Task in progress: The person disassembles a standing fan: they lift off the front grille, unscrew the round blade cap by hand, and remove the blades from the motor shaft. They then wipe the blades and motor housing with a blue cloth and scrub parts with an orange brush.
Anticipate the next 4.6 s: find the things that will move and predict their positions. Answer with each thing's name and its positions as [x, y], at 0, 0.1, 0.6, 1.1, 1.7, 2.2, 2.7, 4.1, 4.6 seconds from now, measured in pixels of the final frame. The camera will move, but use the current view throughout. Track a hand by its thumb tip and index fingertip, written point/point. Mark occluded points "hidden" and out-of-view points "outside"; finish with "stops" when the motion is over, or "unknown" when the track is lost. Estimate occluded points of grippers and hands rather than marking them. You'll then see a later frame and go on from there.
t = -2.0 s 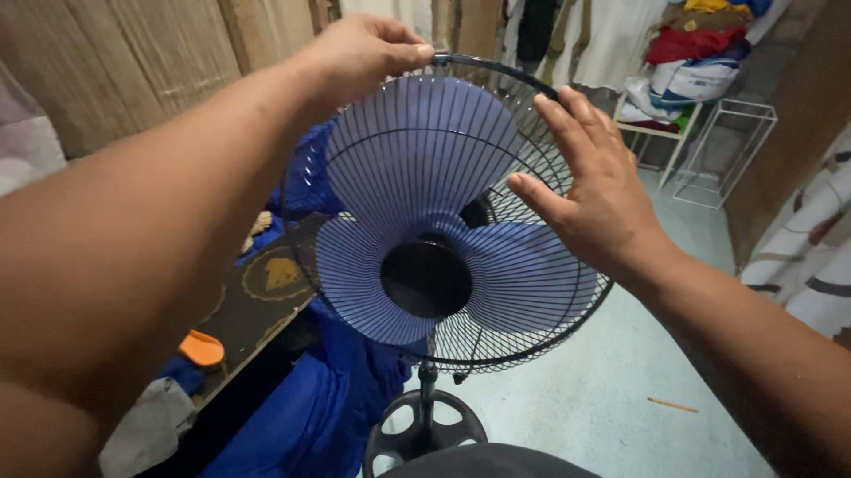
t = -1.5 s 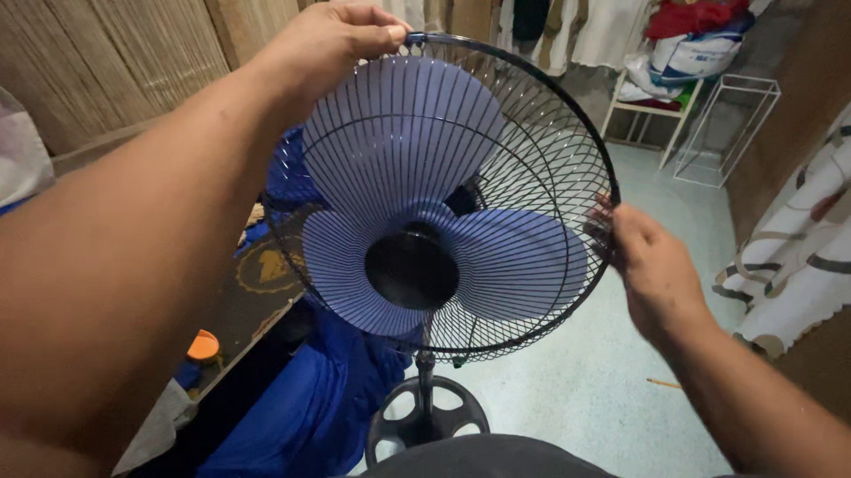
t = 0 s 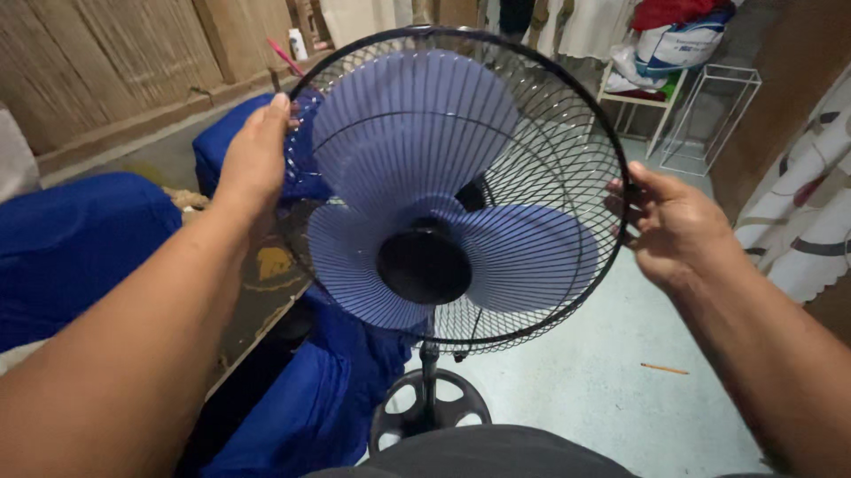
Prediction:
black standing fan with blue blades: [436, 226] [442, 222] [492, 234] [489, 242] [490, 254] [518, 273] [507, 272] [470, 262] [464, 261]
black wire front grille: [424, 266] [433, 262] [490, 277] [495, 281] [500, 291] [537, 316] [520, 315] [474, 302] [470, 299]
left hand: [276, 101]/[298, 121] [276, 118]/[303, 139] [315, 208]/[332, 219] [345, 202]/[344, 218] [336, 204]/[357, 233] [325, 237]/[374, 268] [322, 235]/[373, 271] [320, 249]/[334, 243] [318, 248]/[311, 241]
right hand: [636, 166]/[625, 178] [649, 163]/[644, 174] [705, 174]/[702, 205] [594, 87]/[634, 59] [662, 158]/[730, 132] [620, 379]/[607, 371] [587, 377]/[582, 377] [674, 305]/[651, 307] [664, 295]/[642, 309]

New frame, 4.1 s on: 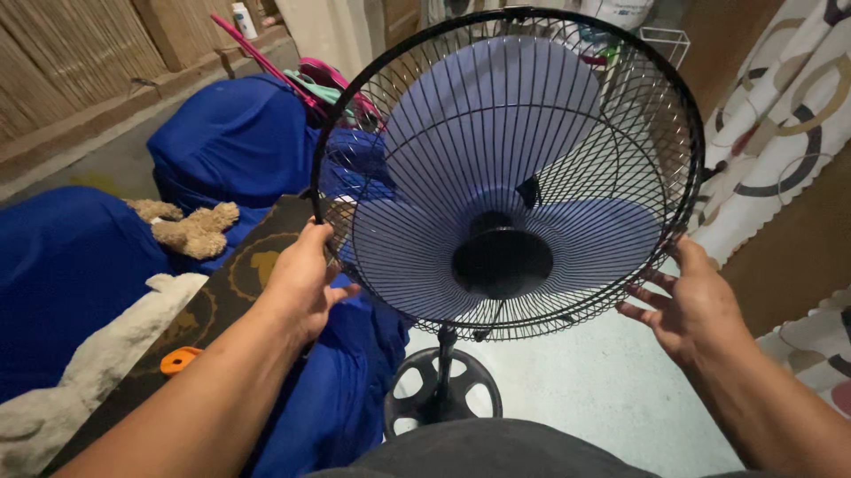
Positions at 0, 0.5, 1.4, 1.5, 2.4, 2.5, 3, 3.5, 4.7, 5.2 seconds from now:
black standing fan with blue blades: [495, 223] [489, 222] [501, 216] [509, 215] [490, 230] [490, 230] [490, 230] [490, 230] [512, 211] [500, 211]
black wire front grille: [503, 262] [499, 259] [515, 255] [522, 254] [524, 264] [524, 264] [524, 264] [524, 264] [531, 247] [508, 251]
blue cloth: hidden hidden [165, 398] [165, 398] [165, 398] [134, 383] [52, 286] [505, 130] [666, 56] [699, 191]
left hand: [328, 227]/[338, 220] [328, 227]/[311, 220] [288, 314]/[290, 313] [282, 321]/[277, 316] [211, 390]/[198, 402] [179, 381]/[170, 396] [173, 258]/[174, 250] [351, 145]/[361, 131] [379, 110]/[380, 99] [349, 110]/[355, 99]
right hand: [678, 242]/[653, 246] [667, 233]/[643, 248] [651, 256]/[622, 265] [659, 257]/[635, 273] [401, 346]/[389, 360] [389, 342]/[377, 356] [319, 302]/[321, 294] [466, 139]/[485, 64] [636, 26]/[655, 23] [710, 144]/[707, 156]

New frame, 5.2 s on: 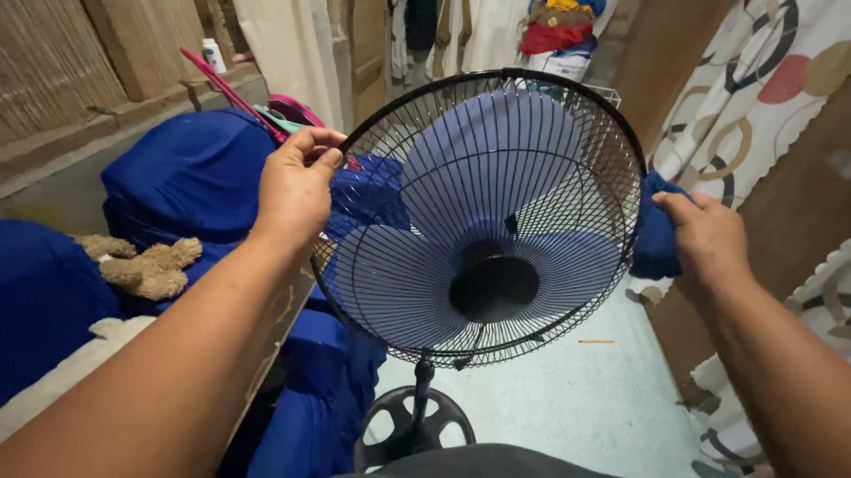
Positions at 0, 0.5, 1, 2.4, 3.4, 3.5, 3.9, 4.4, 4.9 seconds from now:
black standing fan with blue blades: [485, 250] [478, 253] [466, 255] [475, 252] [469, 265] [474, 260] [478, 270] [469, 264] [487, 259]
black wire front grille: [493, 288] [477, 293] [467, 291] [471, 289] [462, 303] [469, 294] [468, 313] [453, 307] [457, 302]
blue cloth: [656, 228] [627, 288] [633, 275] [655, 244] [536, 377] [541, 375] [547, 388] [531, 381] [540, 385]
left hand: [339, 154]/[346, 144] [311, 157]/[312, 157] [276, 219]/[291, 229] [274, 213]/[283, 227] [273, 205]/[280, 224] [272, 201]/[280, 222] [266, 217]/[279, 244] [260, 215]/[273, 237] [252, 213]/[264, 230]
right hand: [663, 189]/[660, 198] [639, 252]/[633, 253] [630, 226]/[626, 218] [635, 195]/[625, 214] [515, 341]/[505, 359] [517, 345]/[510, 359] [513, 357]/[514, 369] [510, 369]/[501, 368] [518, 361]/[516, 366]

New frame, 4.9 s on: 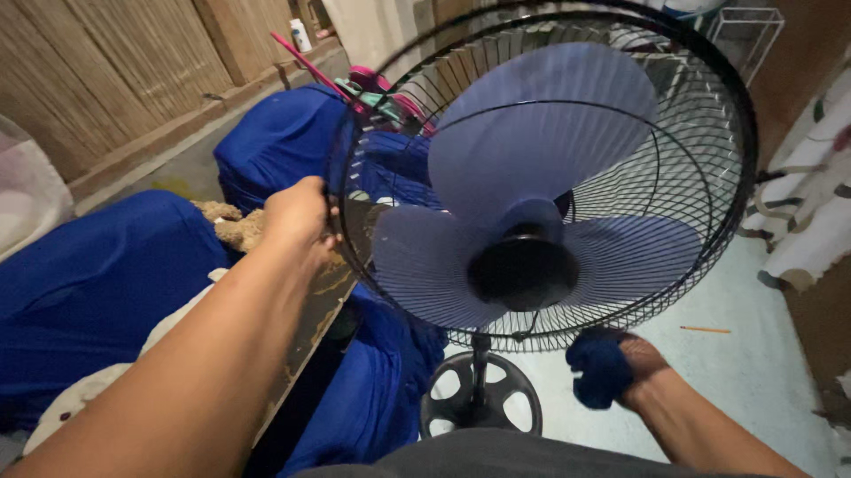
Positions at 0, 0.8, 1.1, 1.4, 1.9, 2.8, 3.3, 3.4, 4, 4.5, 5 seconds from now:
black standing fan with blue blades: [529, 228] [525, 234] [525, 234] [525, 234] [525, 234] [525, 234] [525, 234] [525, 234] [525, 234] [525, 234] [547, 221]
black wire front grille: [521, 272] [403, 321] [268, 378] [255, 427] [244, 337] [286, 324] [258, 356] [263, 364] [251, 355] stops
blue cloth: [598, 368] [554, 397] [470, 383] [440, 354] [405, 380] [437, 396] [396, 416] [394, 431] [420, 413] [491, 378] [574, 301]
orange brush: [232, 362] [232, 362] [232, 362] [232, 362] [232, 362] [281, 377] outside outside outside stops
gray cloth: hidden [212, 430] [212, 430] [212, 430] [212, 430] [297, 447] outside outside outside stops
left hand: [321, 182]/[331, 197] [195, 267]/[253, 270] [24, 261]/[86, 294] [14, 452]/[57, 454] [97, 417]/[84, 385] [319, 413]/[323, 370] outside/[196, 474] outside outside/[135, 459] [367, 281]/[344, 246] [487, 187]/[480, 175]
right hand: [590, 339]/[586, 345] [545, 355]/[538, 365] [468, 334]/[457, 344] [429, 304]/[418, 326] [398, 278]/[343, 343] [414, 339]/[403, 357] [373, 368]/[370, 388] [368, 380]/[371, 402] [370, 376]/[380, 407] [466, 324]/[452, 357] [561, 219]/[539, 262]

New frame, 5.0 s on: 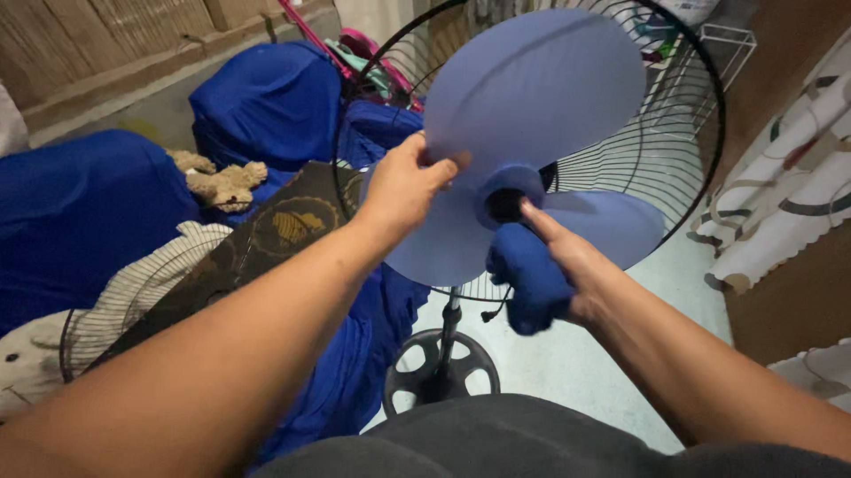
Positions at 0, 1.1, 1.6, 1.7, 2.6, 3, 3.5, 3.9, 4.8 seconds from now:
black standing fan with blue blades: [512, 197] [526, 196] [525, 194] [528, 196] [528, 196] [526, 198] [520, 203] [520, 203] [534, 197]
blue cloth: [529, 276] [534, 273] [544, 270] [546, 270] [543, 282] [536, 283] [455, 289] [203, 350] hidden
round black blade cap: [505, 204] [519, 205] [517, 202] [520, 202] [525, 204] [521, 205] [513, 211] [513, 211] [526, 209]
left hand: [462, 163]/[457, 151] [475, 176]/[478, 167] [470, 180]/[480, 175] [477, 178]/[478, 176] [480, 179]/[483, 171] [477, 175]/[478, 168] [477, 309]/[454, 249] [217, 354]/[194, 328] [413, 187]/[407, 143]
right hand: [526, 200]/[502, 239] [531, 200]/[515, 237] [537, 206]/[519, 223] [538, 203]/[520, 228] [517, 207]/[528, 244] [525, 205]/[520, 253] [460, 248]/[440, 272] [482, 278]/[472, 296] [568, 211]/[575, 232]

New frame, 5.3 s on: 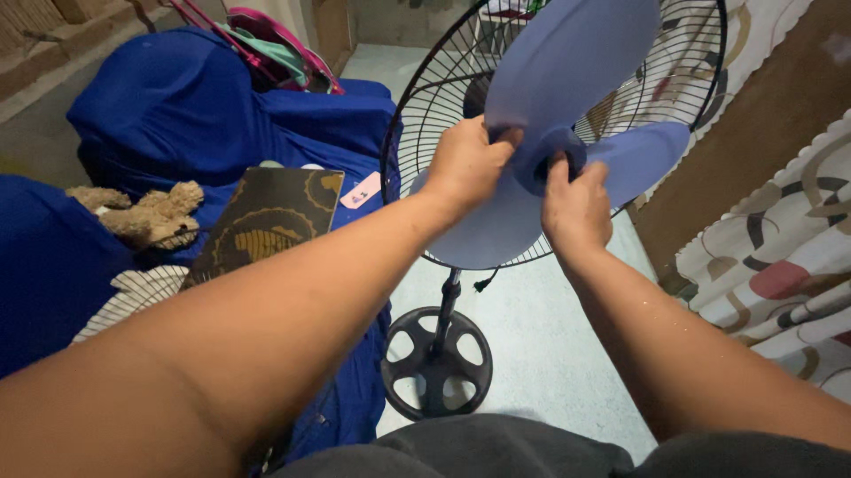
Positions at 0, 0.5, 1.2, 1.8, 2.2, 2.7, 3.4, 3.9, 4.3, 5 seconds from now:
black standing fan with blue blades: [551, 155] [545, 147] [552, 148] [549, 141] [541, 152] [533, 153] stops
left hand: [517, 135]/[516, 127] [531, 144]/[531, 135] [534, 146]/[536, 141] [530, 150]/[529, 143] [522, 144]/[519, 136] [510, 144]/[511, 138] [505, 142]/[505, 134] [503, 141]/[500, 137] [500, 143]/[498, 140] [497, 143]/[497, 144]
right hand: [559, 155]/[578, 178] [592, 144]/[568, 187] [593, 149]/[580, 183] [599, 148]/[561, 184] [555, 183]/[584, 163] [541, 171]/[577, 164] [558, 165]/[574, 183] [566, 162]/[567, 187] [556, 165]/[555, 190] [531, 172]/[569, 169]

